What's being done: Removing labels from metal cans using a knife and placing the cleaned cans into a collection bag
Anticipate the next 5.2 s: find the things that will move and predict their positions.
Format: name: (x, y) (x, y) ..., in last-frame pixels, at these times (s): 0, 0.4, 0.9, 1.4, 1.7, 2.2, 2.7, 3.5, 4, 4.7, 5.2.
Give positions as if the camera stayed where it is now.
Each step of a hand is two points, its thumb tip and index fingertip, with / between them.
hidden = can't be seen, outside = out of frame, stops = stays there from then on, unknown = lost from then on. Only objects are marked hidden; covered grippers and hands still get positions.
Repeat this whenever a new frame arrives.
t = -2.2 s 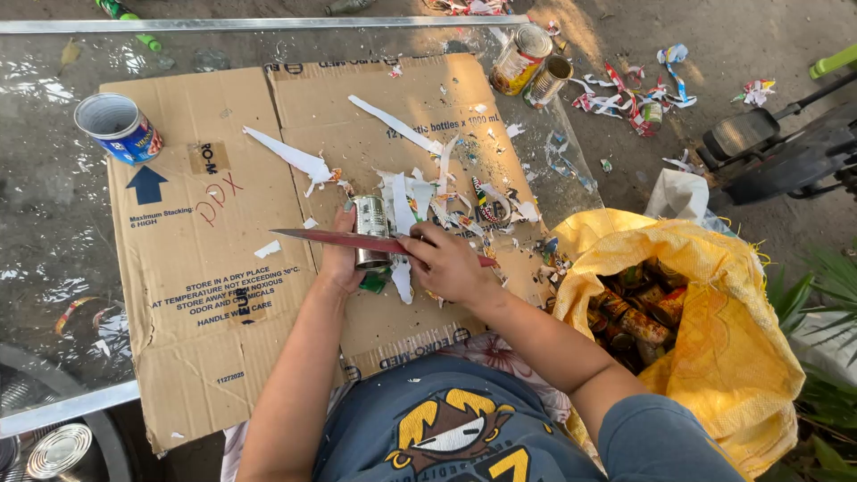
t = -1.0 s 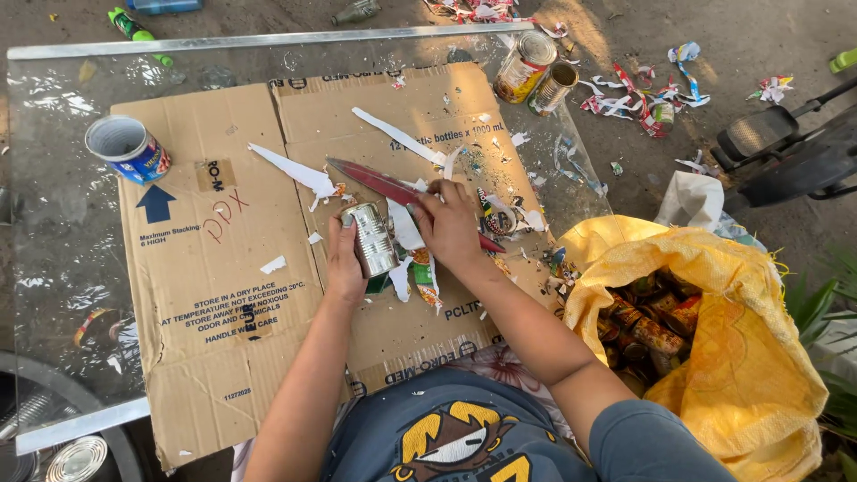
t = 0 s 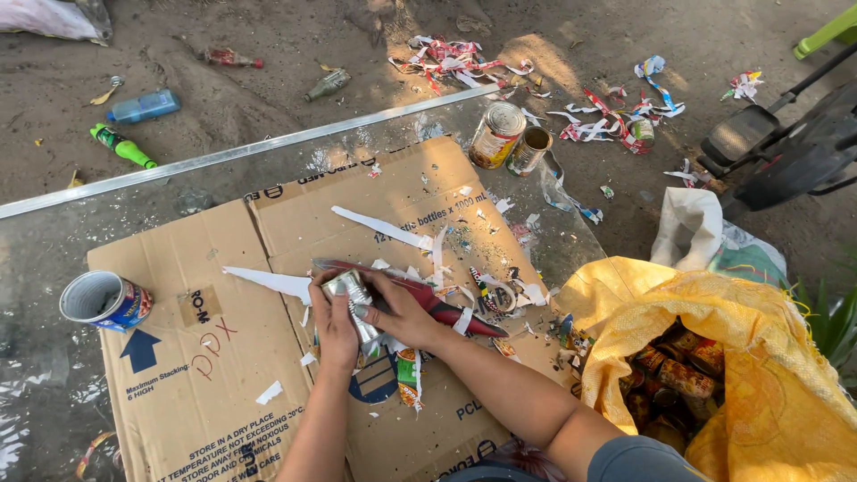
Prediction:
small ribbed silver can: (354, 307) (353, 310) (349, 310) (349, 310) (352, 311) (350, 313) (351, 313) (334, 309) (336, 309) stops
right hand: (361, 314)/(356, 280) (364, 306)/(352, 288) (366, 313)/(356, 287) (367, 309)/(361, 291) (378, 300)/(368, 292) (372, 311)/(364, 297) (371, 314)/(364, 297) (355, 320)/(356, 291) (350, 337)/(358, 320) (362, 315)/(365, 319) (365, 308)/(368, 311)

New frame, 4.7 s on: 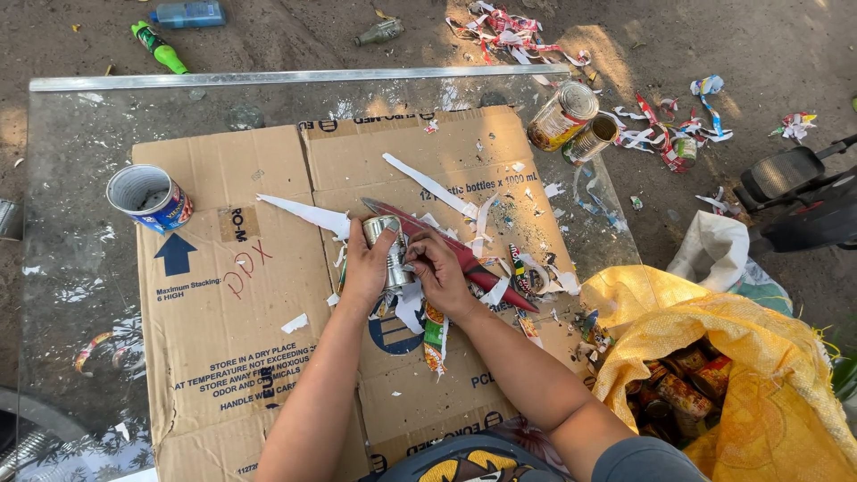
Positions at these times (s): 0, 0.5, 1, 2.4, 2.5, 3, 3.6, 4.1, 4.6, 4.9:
small ribbed silver can: (388, 252) (387, 249) (388, 250) (387, 249) (387, 249) (397, 255) (405, 248) (407, 250) stops
left hand: (396, 224)/(384, 221) (391, 218)/(381, 221) (393, 221)/(381, 223) (392, 221)/(381, 222) (386, 220)/(372, 221) (395, 228)/(394, 220) (417, 255)/(394, 211) (419, 252)/(397, 213) (421, 257)/(398, 214) (420, 262)/(397, 214)
right hand: (409, 259)/(410, 264) (412, 253)/(413, 257) (411, 256)/(411, 260) (404, 262)/(408, 255) (411, 258)/(414, 254) (409, 247)/(421, 212) (423, 237)/(419, 213) (426, 236)/(419, 211) stops

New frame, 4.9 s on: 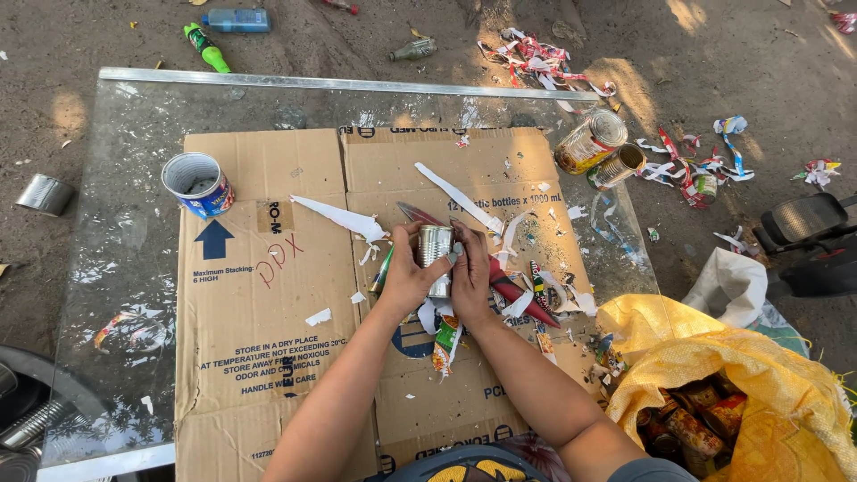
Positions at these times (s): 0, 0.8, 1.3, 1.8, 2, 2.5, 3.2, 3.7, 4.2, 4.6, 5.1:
small ribbed silver can: (435, 260) (440, 261) (438, 257) (438, 257) (436, 256) (402, 249) (400, 254) (403, 263) (416, 254) (442, 260) (441, 264)
red kitchen knife: (481, 258) (481, 258) (481, 258) (481, 258) (481, 258) (483, 261) (503, 252) (483, 266) (490, 270) (497, 264) (461, 254)
left hand: (443, 268)/(424, 221) (450, 264)/(432, 221) (449, 249)/(434, 221) (450, 263)/(434, 217) (445, 249)/(433, 219) (378, 220)/(421, 219) (380, 218)/(427, 212) (383, 226)/(432, 219) (388, 227)/(434, 223) (434, 231)/(442, 231) (427, 229)/(438, 240)
right hand: (457, 246)/(448, 219) (467, 242)/(459, 216) (466, 243)/(457, 217) (465, 245)/(456, 217) (462, 246)/(454, 217) (490, 254)/(494, 236) (498, 264)/(485, 238) (476, 290)/(467, 261) (480, 291)/(475, 274) (498, 258)/(489, 259) (466, 255)/(467, 263)

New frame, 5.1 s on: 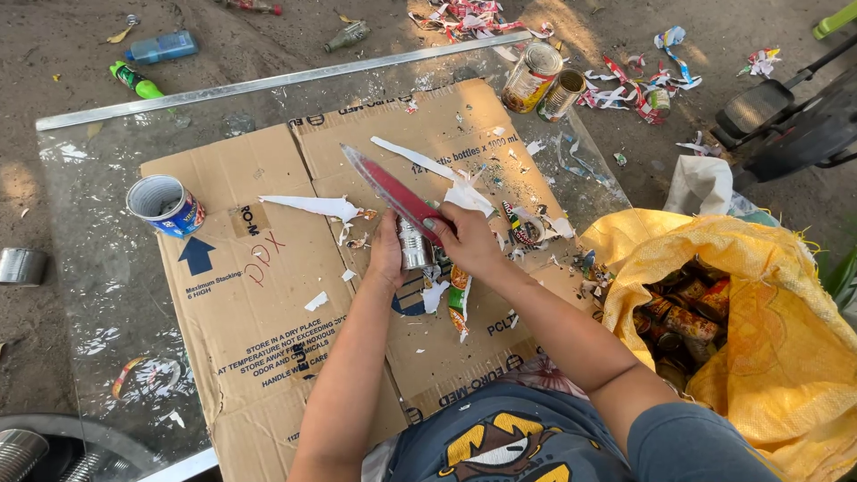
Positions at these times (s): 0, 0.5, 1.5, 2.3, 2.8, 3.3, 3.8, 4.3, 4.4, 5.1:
small ribbed silver can: (414, 237) (413, 239) (415, 242) (422, 240) (426, 247) stops
red kitchen knife: (422, 214) (421, 215) (422, 217) (444, 200) (434, 201) (438, 202) (429, 203) (430, 202) (428, 205) (425, 207)
left hand: (392, 207)/(406, 216) (394, 209)/(408, 216) (395, 214)/(411, 207) (406, 208)/(425, 204) (406, 212)/(420, 207) (409, 214)/(419, 206) (409, 215)/(420, 204) (412, 212)/(413, 206) (407, 215)/(408, 209) (407, 220)/(405, 209)
right hand: (432, 219)/(435, 227) (431, 218)/(435, 227) (433, 222)/(436, 232) (445, 203)/(446, 217) (441, 208)/(445, 219) (438, 205)/(441, 220) (434, 209)/(443, 215) (434, 207)/(443, 216) (432, 212)/(443, 219) (433, 215)/(444, 220)

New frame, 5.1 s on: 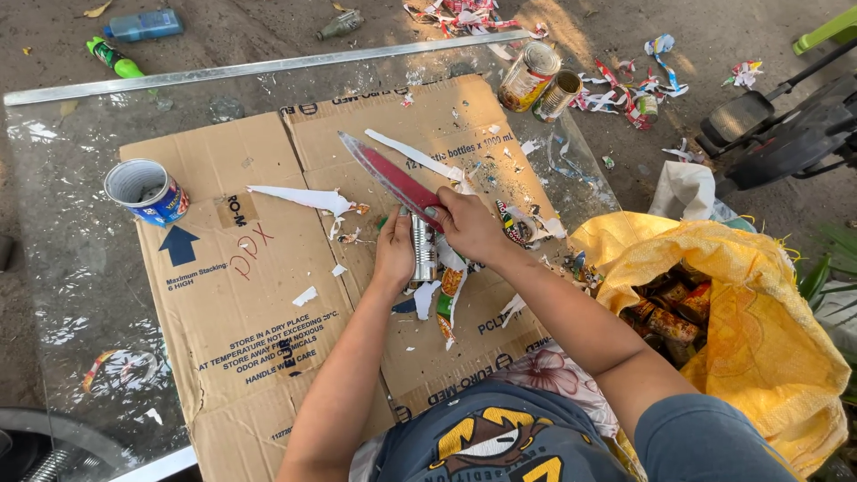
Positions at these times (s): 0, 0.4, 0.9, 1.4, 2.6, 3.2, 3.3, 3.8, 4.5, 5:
red kitchen knife: (423, 201) (430, 193) (427, 198) (425, 196) (449, 212) stops
left hand: (404, 214)/(402, 202) (411, 211)/(420, 202) (407, 211)/(407, 201) (404, 211)/(406, 201) (404, 204)/(408, 196) (404, 215)/(414, 206) (405, 212)/(414, 204) (400, 211)/(395, 200) (390, 211)/(409, 220) (392, 212)/(411, 216)
right hand: (431, 209)/(443, 215) (437, 198)/(442, 212) (432, 205)/(438, 215) (433, 203)/(443, 209) (443, 206)/(444, 189) (422, 211)/(404, 203) (415, 217)/(405, 210) (397, 215)/(400, 219) (408, 215)/(405, 221) (414, 211)/(406, 221)

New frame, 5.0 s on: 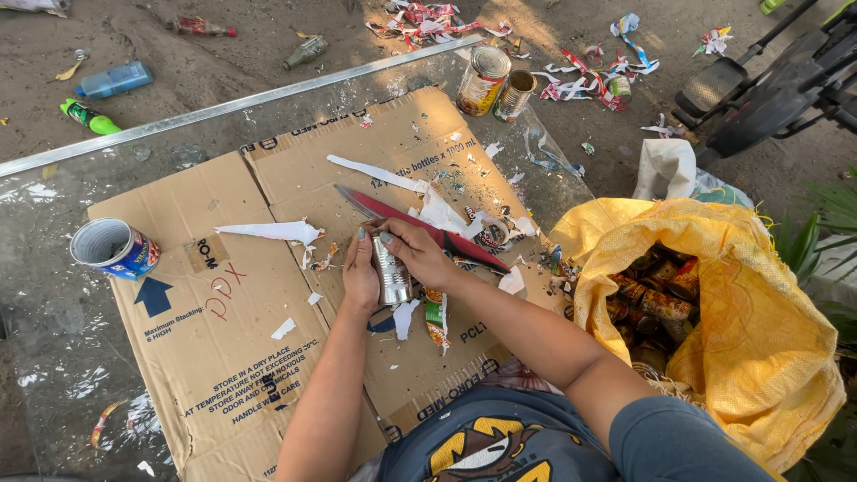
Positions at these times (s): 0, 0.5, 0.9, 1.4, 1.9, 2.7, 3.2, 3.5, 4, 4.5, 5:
small ribbed silver can: (390, 268) (381, 259) (347, 251) (396, 252) (399, 256) (398, 256) (398, 258) (393, 256) (388, 254) (396, 260) (389, 262)
left hand: (365, 235)/(386, 237) (355, 228)/(365, 223) (311, 222)/(350, 217) (376, 231)/(382, 216) (376, 232)/(384, 221) (374, 232)/(382, 222) (376, 235)/(383, 223) (366, 236)/(378, 225) (356, 232)/(373, 221) (370, 232)/(385, 223) (358, 228)/(379, 224)
right hand: (382, 232)/(377, 243) (370, 264)/(379, 212) (393, 254)/(383, 232) (391, 243)/(393, 209) (399, 239)/(388, 212) (408, 234)/(394, 215) (403, 237)/(392, 212) (393, 252)/(392, 209) (390, 276)/(386, 208) (390, 270)/(396, 221) (403, 245)/(390, 215)

